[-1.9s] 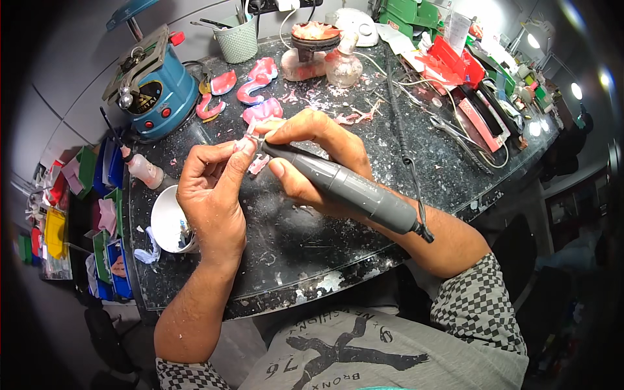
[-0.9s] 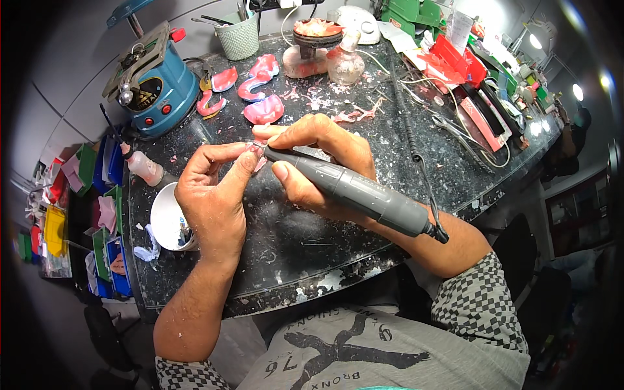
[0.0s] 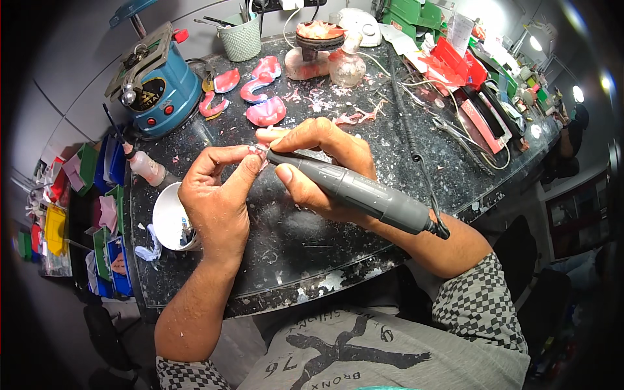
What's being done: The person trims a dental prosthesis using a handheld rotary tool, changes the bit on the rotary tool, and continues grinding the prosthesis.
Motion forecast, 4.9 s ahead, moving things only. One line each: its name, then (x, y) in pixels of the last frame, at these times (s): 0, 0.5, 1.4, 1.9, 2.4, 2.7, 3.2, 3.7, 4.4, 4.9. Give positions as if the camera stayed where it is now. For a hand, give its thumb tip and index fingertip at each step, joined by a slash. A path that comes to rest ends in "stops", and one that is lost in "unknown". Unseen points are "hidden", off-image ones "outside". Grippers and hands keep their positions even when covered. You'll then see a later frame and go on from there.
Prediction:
grey handheld rotary tool: (351, 189) (356, 174) (339, 165) (346, 175) (360, 161) (356, 154) (358, 155) (356, 173) stops
small pink partial denture: (259, 151) (260, 142) (262, 141) (262, 137) (267, 145) (269, 140) (246, 137) (249, 143) stops
left hand: (255, 155)/(251, 149) (255, 151)/(254, 147) (233, 134)/(250, 126) (250, 143)/(254, 125) (266, 152)/(267, 133) (273, 151)/(271, 133) (252, 143)/(244, 132) (253, 151)/(245, 138) stops
right hand: (278, 171)/(284, 145) (279, 154)/(286, 120) (277, 142)/(273, 112) (278, 146)/(276, 117) (283, 138)/(282, 110) (287, 129)/(285, 106) (293, 133)/(280, 104) (284, 151)/(284, 130) stops

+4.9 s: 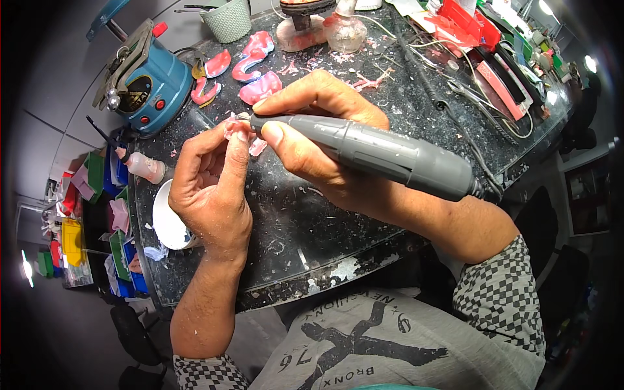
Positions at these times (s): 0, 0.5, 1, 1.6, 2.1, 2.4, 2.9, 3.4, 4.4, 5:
grey handheld rotary tool: (365, 149) (330, 134) (355, 74) (430, 116) (438, 112) (429, 125) hidden hidden (419, 117) outside
small pink partial denture: (238, 128) (278, 127) (311, 128) stops
pink and blue full-palate dental mould: (259, 89) (259, 89) (264, 90) (92, 290) (101, 296) (106, 319) (129, 336) (128, 319) (198, 116) (191, 121)
pink and blue curved dental mould: (253, 57) (253, 57) (253, 57) (253, 57) (253, 57) (253, 57) (253, 57) (259, 72) (232, 80) (232, 80)
left hand: (242, 139)/(231, 124) (269, 134)/(277, 131) (263, 88)/(237, 84) (89, 293)/(83, 286) (99, 300)/(91, 292) (105, 325)/(95, 316) (125, 343)/(117, 331) (123, 325)/(117, 312) (189, 104)/(181, 105) (260, 139)/(255, 114)
right hand: (271, 131)/(266, 110) (259, 128)/(257, 102) (291, 69)/(281, 48) (429, 142)/(449, 151) (436, 128)/(459, 135) (425, 114)/(462, 111) (215, 90)/(210, 83) (225, 62)/(243, 34) (418, 141)/(441, 146) outside

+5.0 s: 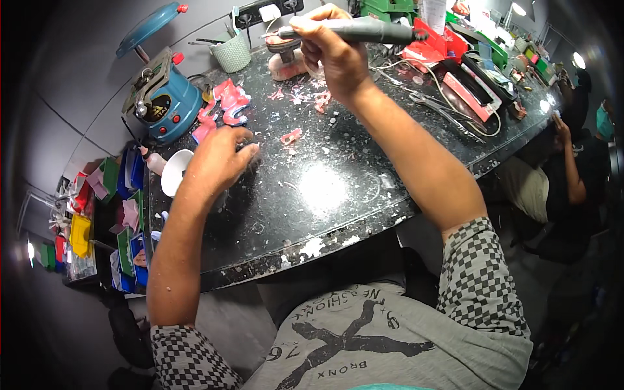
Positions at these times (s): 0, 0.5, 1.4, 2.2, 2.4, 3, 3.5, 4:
grey handheld rotary tool: (351, 30) (322, 111) (321, 116) (315, 119) (317, 119) (314, 127) (318, 110) (310, 120)
small pink partial denture: (291, 136) (276, 129) (252, 122) (239, 116) (240, 117) (241, 116) (253, 99) (273, 129)
small pink partial denture: (247, 156) (247, 156) (247, 156) (247, 156) (247, 156) (247, 156) (247, 156) (256, 134)
left hand: (252, 148)/(250, 130) (275, 136)/(269, 125) (241, 127)/(242, 111) (228, 124)/(232, 115) (231, 124)/(235, 116) (234, 125)/(236, 111) (246, 122)/(246, 113) (266, 144)/(263, 140)
right hand: (300, 23)/(309, 27) (269, 95)/(266, 80) (264, 109)/(258, 95) (256, 112)/(253, 94) (255, 114)/(254, 96) (256, 117)/(251, 93) (267, 101)/(260, 82) (275, 116)/(265, 104)

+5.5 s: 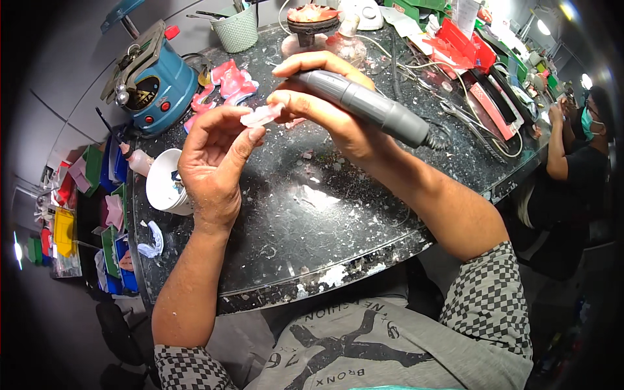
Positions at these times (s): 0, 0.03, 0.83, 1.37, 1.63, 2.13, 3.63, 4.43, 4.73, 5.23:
grey handheld rotary tool: (363, 103) (363, 102) (343, 162) (347, 158) (342, 159) (337, 167) (341, 160) (342, 163) (339, 164) (334, 169)
small pink partial denture: (261, 116) (261, 117) (232, 119) (232, 116) (235, 117) (239, 119) stops
left hand: (251, 130)/(240, 107) (251, 132)/(241, 111) (229, 124)/(225, 115) (230, 123)/(227, 109) (232, 125)/(226, 112) (236, 129)/(228, 118) (235, 126)/(229, 116) (231, 124)/(230, 112) (233, 126)/(231, 113) (238, 128)/(233, 115)
right hand: (283, 96)/(275, 72) (284, 94)/(276, 70) (274, 141)/(273, 104) (277, 134)/(277, 103) (277, 138)/(271, 106) (274, 151)/(264, 117) (275, 142)/(270, 109) (273, 145)/(269, 111) (271, 145)/(268, 112) (270, 153)/(264, 120)

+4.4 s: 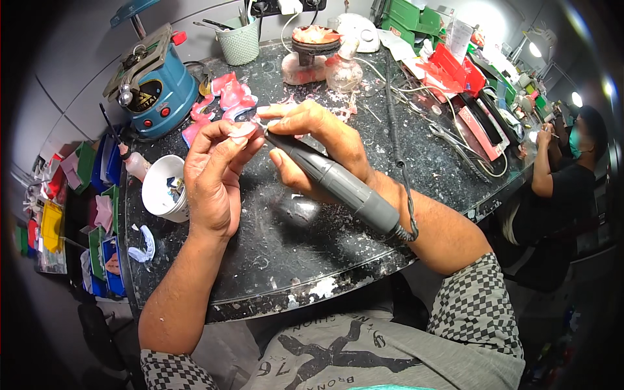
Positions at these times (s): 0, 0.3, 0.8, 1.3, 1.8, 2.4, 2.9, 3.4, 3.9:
right hand: (273, 159)/(273, 127) (272, 159)/(272, 128) (270, 167)/(267, 135) (271, 169)/(267, 135) (271, 167)/(270, 135) (272, 170)/(268, 139) (273, 171)/(268, 141) (273, 171)/(268, 139) (276, 163)/(276, 132)

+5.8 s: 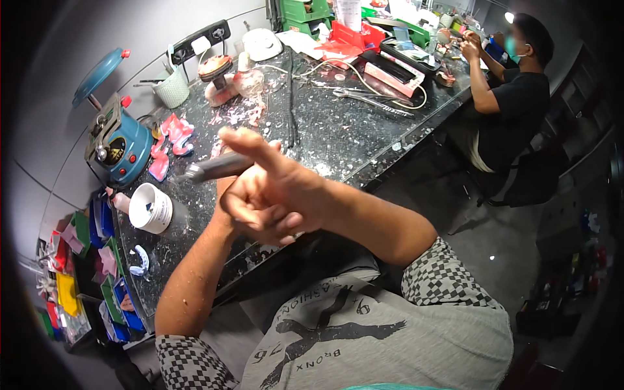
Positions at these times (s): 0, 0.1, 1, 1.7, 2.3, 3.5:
grey handheld rotary tool: (220, 167) (215, 170) (264, 157) (269, 148) stops
small pink partial denture: hidden hidden (238, 131) (255, 119) stops
left hand: (268, 156)/(272, 157) (270, 163)/(271, 164) (287, 174)/(275, 190) (297, 174)/(280, 191) (298, 174)/(280, 190) (293, 159)/(276, 191)
right hand: (225, 139)/(265, 208) (252, 116)/(272, 189) (245, 118)/(237, 128) (257, 108)/(266, 113) (272, 89)/(276, 87) (254, 76)/(255, 63)

